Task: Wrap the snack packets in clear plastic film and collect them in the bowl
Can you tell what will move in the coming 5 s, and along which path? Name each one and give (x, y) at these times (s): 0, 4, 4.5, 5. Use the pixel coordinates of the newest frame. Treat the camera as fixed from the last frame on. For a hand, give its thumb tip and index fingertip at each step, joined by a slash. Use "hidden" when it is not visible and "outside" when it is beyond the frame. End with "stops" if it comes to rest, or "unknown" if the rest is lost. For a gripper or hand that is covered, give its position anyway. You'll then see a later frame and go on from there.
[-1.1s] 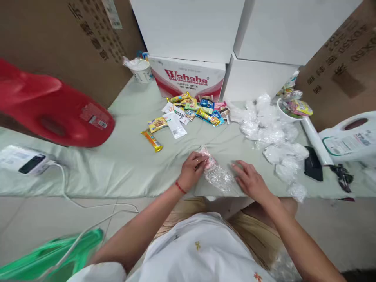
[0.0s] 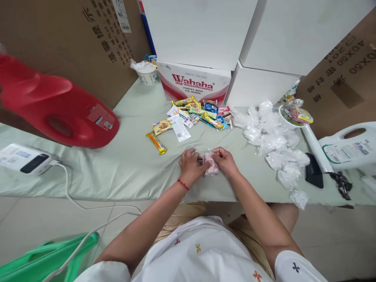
pink snack packet: (210, 163) (299, 90) stops
clear plastic film: (208, 163) (301, 90) stops
right hand: (211, 154)/(212, 155) (303, 96)/(298, 94) (324, 91)/(313, 99) unknown

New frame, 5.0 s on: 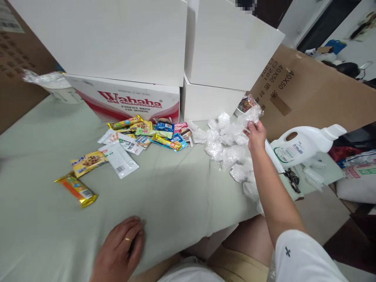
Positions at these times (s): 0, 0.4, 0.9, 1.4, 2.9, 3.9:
clear plastic film: hidden (183, 191) (186, 182) (188, 177) (203, 181) (184, 212)
left hand: (140, 233)/(146, 228) (181, 188)/(189, 192) (182, 186)/(184, 191) (175, 182)/(172, 184) (168, 175)/(170, 172) (176, 208)/(170, 187)

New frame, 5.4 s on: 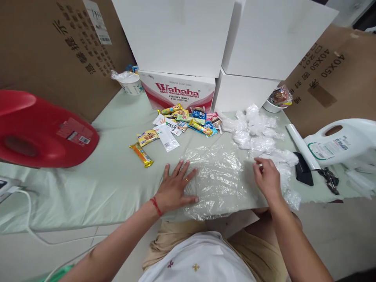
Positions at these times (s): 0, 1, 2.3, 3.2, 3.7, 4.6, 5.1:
clear plastic film: (216, 180) (210, 186) (214, 189) (213, 185) (217, 185) (215, 188) (213, 188)
blue biscuit packet: (210, 128) (201, 123) (203, 175) (204, 173) (204, 173) (199, 176) (200, 178)
light blue snack packet: hidden hidden hidden (193, 128) (203, 132) (199, 174) (200, 177)
left hand: (196, 199)/(196, 170) (195, 204)/(195, 178) (193, 200)/(196, 178) (193, 202)/(196, 178) (194, 201)/(193, 174) (192, 192)/(192, 172) (192, 192)/(191, 171)
right hand: (252, 164)/(250, 160) (200, 122)/(202, 124) (201, 175)/(198, 171) (191, 129)/(194, 125) (203, 127)/(201, 129) (200, 178)/(200, 167) (202, 181)/(201, 168)

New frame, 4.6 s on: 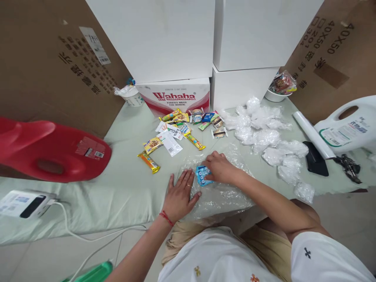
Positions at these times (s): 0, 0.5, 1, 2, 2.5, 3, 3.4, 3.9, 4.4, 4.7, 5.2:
clear plastic film: (220, 186) (218, 187) (219, 186) (217, 182) (215, 170) (211, 167) (210, 165) (212, 173) (216, 177) (216, 178) (222, 175)
blue biscuit packet: (203, 176) (205, 179) (214, 176) hidden hidden hidden hidden hidden hidden hidden hidden
light blue snack packet: (203, 175) (205, 177) (214, 174) (214, 177) (214, 177) (214, 177) (216, 176) (216, 177) stops
left hand: (199, 192)/(196, 173) (198, 192)/(196, 173) (199, 192)/(196, 173) (202, 231)/(208, 218) (183, 184)/(185, 185) (209, 203)/(215, 193) (209, 180)/(216, 176) (209, 179)/(212, 177) (171, 171)/(177, 171) (196, 183)/(192, 182) (208, 175)/(209, 177)
right hand: (205, 178)/(204, 167) (206, 181)/(205, 169) (219, 180)/(215, 176) (254, 208)/(247, 195) (245, 167)/(243, 169) (231, 156)/(230, 159) (218, 148)/(217, 143) (215, 163)/(213, 166) (220, 191)/(216, 193) (225, 192)/(217, 193) (220, 189)/(210, 182)

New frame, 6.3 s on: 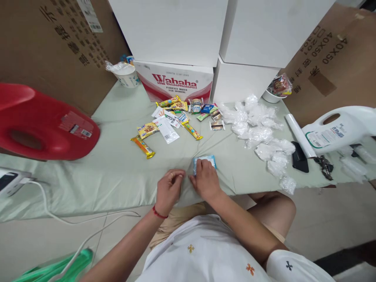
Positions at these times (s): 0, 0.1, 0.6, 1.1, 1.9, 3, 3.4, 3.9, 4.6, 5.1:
clear plastic film: (204, 162) (205, 163) (207, 162) (209, 159) (211, 160) (261, 114) (273, 103) stops
light blue snack packet: (204, 163) (205, 164) (207, 163) (209, 160) (211, 160) (261, 114) (273, 103) stops
clear plastic film: (287, 185) (287, 185) (287, 185) (287, 185) (287, 185) (287, 185) (287, 185) (287, 185) (239, 173) (233, 169)
left hand: (183, 175)/(188, 175) (181, 170)/(185, 170) (191, 168)/(193, 160) (200, 175)/(201, 159) (202, 171)/(193, 158) (203, 154)/(202, 152) (202, 155)/(202, 152) (202, 155)/(201, 153) (243, 160)/(237, 169) (233, 159)/(228, 167)
right hand: (192, 173)/(198, 162) (193, 175)/(197, 161) (211, 165)/(208, 164) (204, 171)/(206, 163) (219, 160)/(214, 160) unknown

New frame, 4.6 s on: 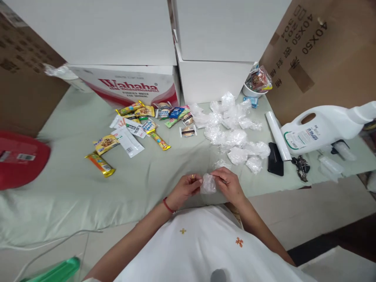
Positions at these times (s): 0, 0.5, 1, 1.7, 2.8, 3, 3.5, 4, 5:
clear plastic film: (208, 184) (203, 180) (201, 179) (204, 187) (200, 172) (199, 172) (200, 173) (202, 173) (199, 176)
left hand: (203, 177)/(201, 184) (195, 176)/(193, 181) (189, 177)/(188, 182) (190, 180)/(189, 181) (203, 180)/(201, 182) (203, 182)/(201, 185) (205, 185)/(201, 189) (207, 192)/(201, 188) (196, 179)/(196, 186)
right hand: (216, 176)/(210, 176) (212, 175)/(212, 172) (207, 183)/(209, 173) (217, 177)/(219, 178) (205, 185)/(205, 181) (206, 181)/(204, 180) (206, 179)/(205, 180) (206, 179)/(207, 182) (206, 182)/(205, 189)

